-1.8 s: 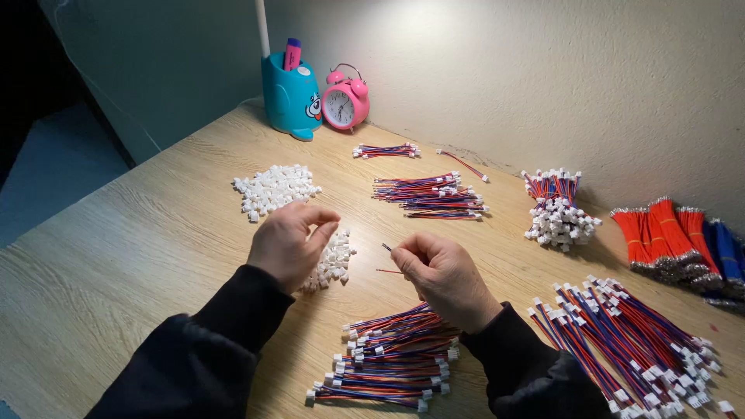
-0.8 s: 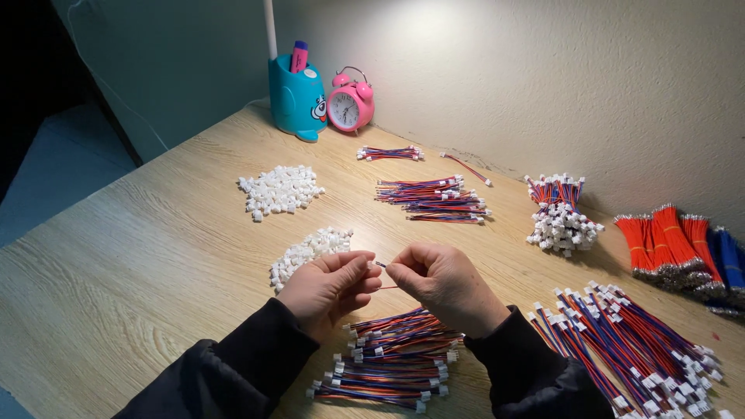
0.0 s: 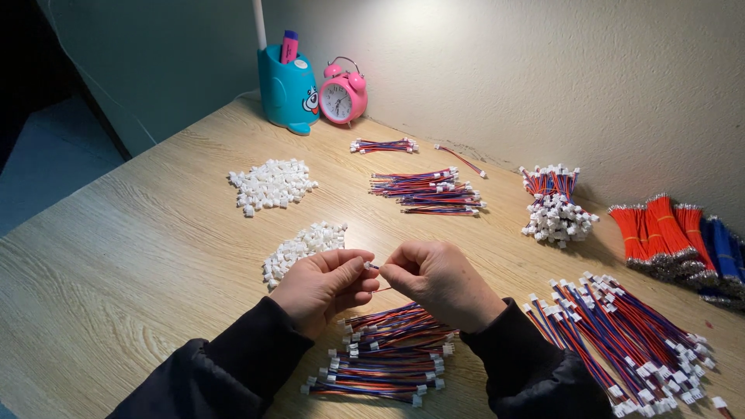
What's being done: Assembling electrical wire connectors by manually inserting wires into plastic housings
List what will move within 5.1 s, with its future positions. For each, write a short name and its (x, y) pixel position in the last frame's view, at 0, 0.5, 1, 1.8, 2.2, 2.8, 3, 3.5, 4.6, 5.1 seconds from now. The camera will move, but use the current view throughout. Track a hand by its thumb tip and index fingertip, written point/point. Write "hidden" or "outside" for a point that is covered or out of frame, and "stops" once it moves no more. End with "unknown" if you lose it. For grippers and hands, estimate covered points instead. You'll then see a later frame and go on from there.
red, blue and black wire cable: (393, 277) (392, 279) (391, 275) (388, 279) (388, 266) (388, 265) (389, 266) (383, 272) (398, 300) (398, 300)
small white connector housing: (367, 265) (371, 269) (372, 268) (373, 272) (363, 262) (365, 262) (366, 264) (366, 268) (438, 289) (438, 289)
left hand: (362, 260)/(371, 258) (366, 264)/(373, 261) (366, 263)/(372, 259) (370, 265)/(374, 267) (361, 255)/(364, 256) (360, 258)/(362, 247) (361, 258)/(363, 245) (362, 263)/(368, 254) (374, 289)/(380, 289) (359, 258)/(365, 241)
right hand: (388, 271)/(387, 275) (386, 269)/(387, 277) (386, 273)/(385, 276) (383, 268)/(380, 273) (374, 269)/(374, 269) (385, 268)/(391, 272) (384, 268)/(387, 272) (372, 274)/(378, 276) (468, 226)/(470, 223) (475, 212)/(475, 207)

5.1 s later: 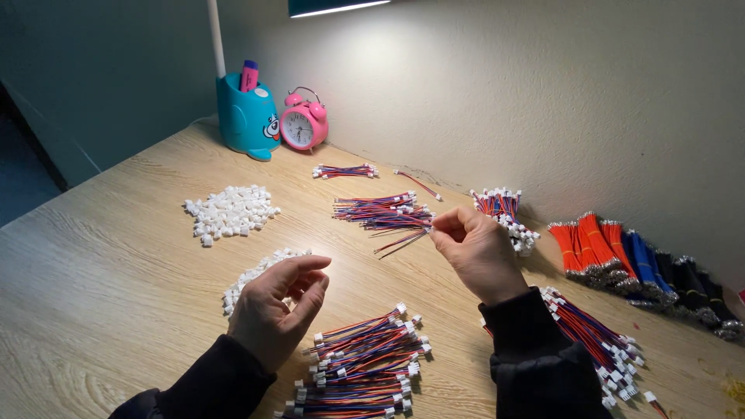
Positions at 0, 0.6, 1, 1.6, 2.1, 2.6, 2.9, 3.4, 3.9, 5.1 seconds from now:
red, blue and black wire cable: (405, 236) (338, 284) (350, 275) (339, 281) (344, 284) (355, 279) (351, 287) (351, 290) stops
small white connector housing: hidden hidden hidden hidden hidden hidden hidden (315, 276) (330, 283) (323, 283)
left hand: (323, 283)/(329, 265) (338, 286)/(339, 288) (317, 281)/(320, 287) (328, 285)/(330, 285) (326, 281)/(326, 281) (306, 287)/(305, 276) (312, 303)/(307, 296) (316, 281)/(315, 274) (329, 286)/(331, 283) (319, 280)/(328, 274)
right hand: (432, 233)/(432, 229) (349, 287)/(346, 286) (389, 272)/(381, 242) (348, 278)/(350, 284) (347, 282)/(339, 277) (353, 269)/(353, 277) (348, 277)/(347, 285) (349, 285)/(349, 291) stops

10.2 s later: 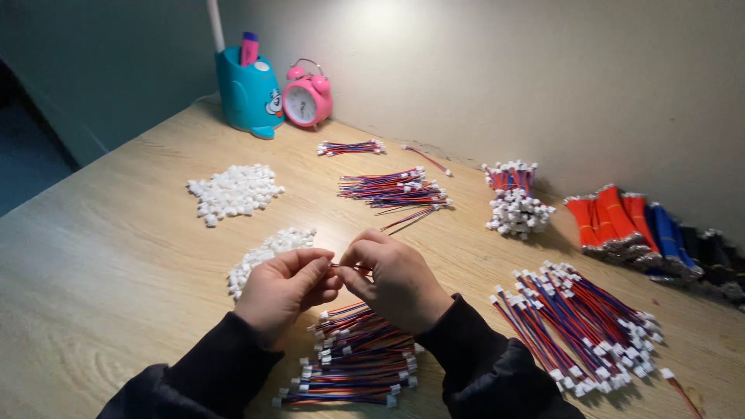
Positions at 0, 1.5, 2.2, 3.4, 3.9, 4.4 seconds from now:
red, blue and black wire cable: (352, 270) (364, 299) (364, 299) (364, 299) (364, 299) hidden
small white connector housing: (331, 265) (403, 284) (403, 284) (403, 284) (403, 284) hidden
red, blue and black wire cable: (410, 219) (384, 246) (358, 245) (341, 257) (346, 258) (348, 266)
left hand: (325, 260)/(330, 256) (337, 263)/(334, 241) (326, 252)/(329, 261) (337, 264)/(346, 260) (337, 261)/(340, 264) (329, 269)/(332, 271)
right hand: (344, 270)/(351, 270) (412, 256)/(425, 253) (389, 243)/(395, 232) (356, 252)/(351, 246) (355, 246)/(360, 254) (348, 254)/(346, 244)

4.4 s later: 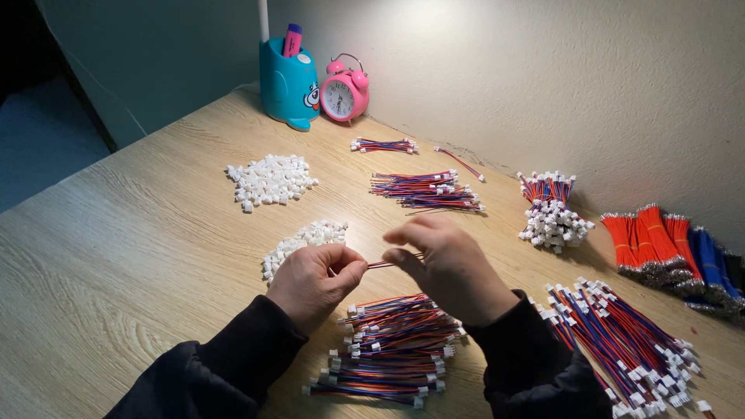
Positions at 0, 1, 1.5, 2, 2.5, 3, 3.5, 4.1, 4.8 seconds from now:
red, blue and black wire cable: (384, 264) (373, 250) (378, 255) (378, 253) (380, 255) (385, 263) stops
small white connector housing: hidden hidden hidden hidden hidden hidden (352, 242) (359, 251) (362, 256)
left hand: (362, 265)/(365, 268) (362, 246)/(366, 250) (362, 248)/(364, 246) (363, 249)/(367, 250) (361, 248)/(362, 242) (348, 267)/(346, 255) (355, 244)/(352, 241) (354, 245)/(363, 245) (357, 249)/(365, 253)
right hand: (385, 252)/(383, 242) (387, 253)/(386, 260) (389, 257)/(388, 264) (372, 260)/(372, 252) (381, 251)/(381, 257) (381, 256)/(382, 260) stops

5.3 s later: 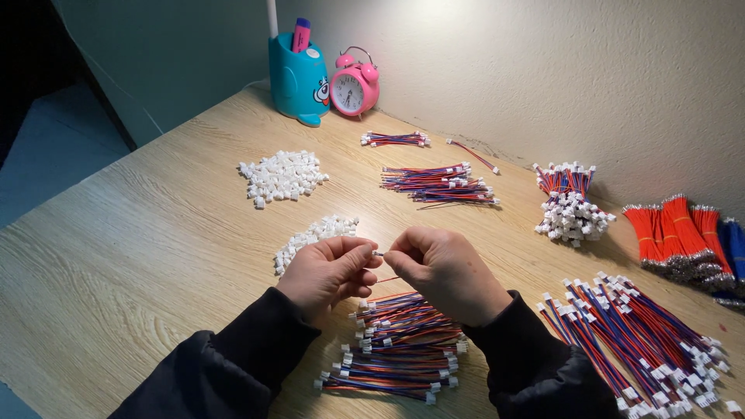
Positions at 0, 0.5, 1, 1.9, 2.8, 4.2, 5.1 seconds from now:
red, blue and black wire cable: (396, 264) (394, 265) (394, 268) (393, 250) (392, 254) (404, 300) (404, 300)
small white connector housing: (376, 253) (377, 253) (379, 257) (367, 248) (372, 250) (452, 284) hidden
red, blue and black wire cable: hidden hidden hidden hidden hidden (494, 188) (369, 257)
left hand: (371, 247)/(375, 248) (372, 248)/(376, 249) (376, 252)/(379, 253) (365, 241)/(365, 237) (367, 244)/(366, 238) (375, 256)/(377, 233) (378, 255)/(388, 256)
right hand: (395, 258)/(392, 262) (394, 255)/(391, 261) (389, 257)/(388, 262) (386, 256)/(386, 256) (382, 252)/(385, 256) (525, 178)/(526, 165) (391, 252)/(390, 245)

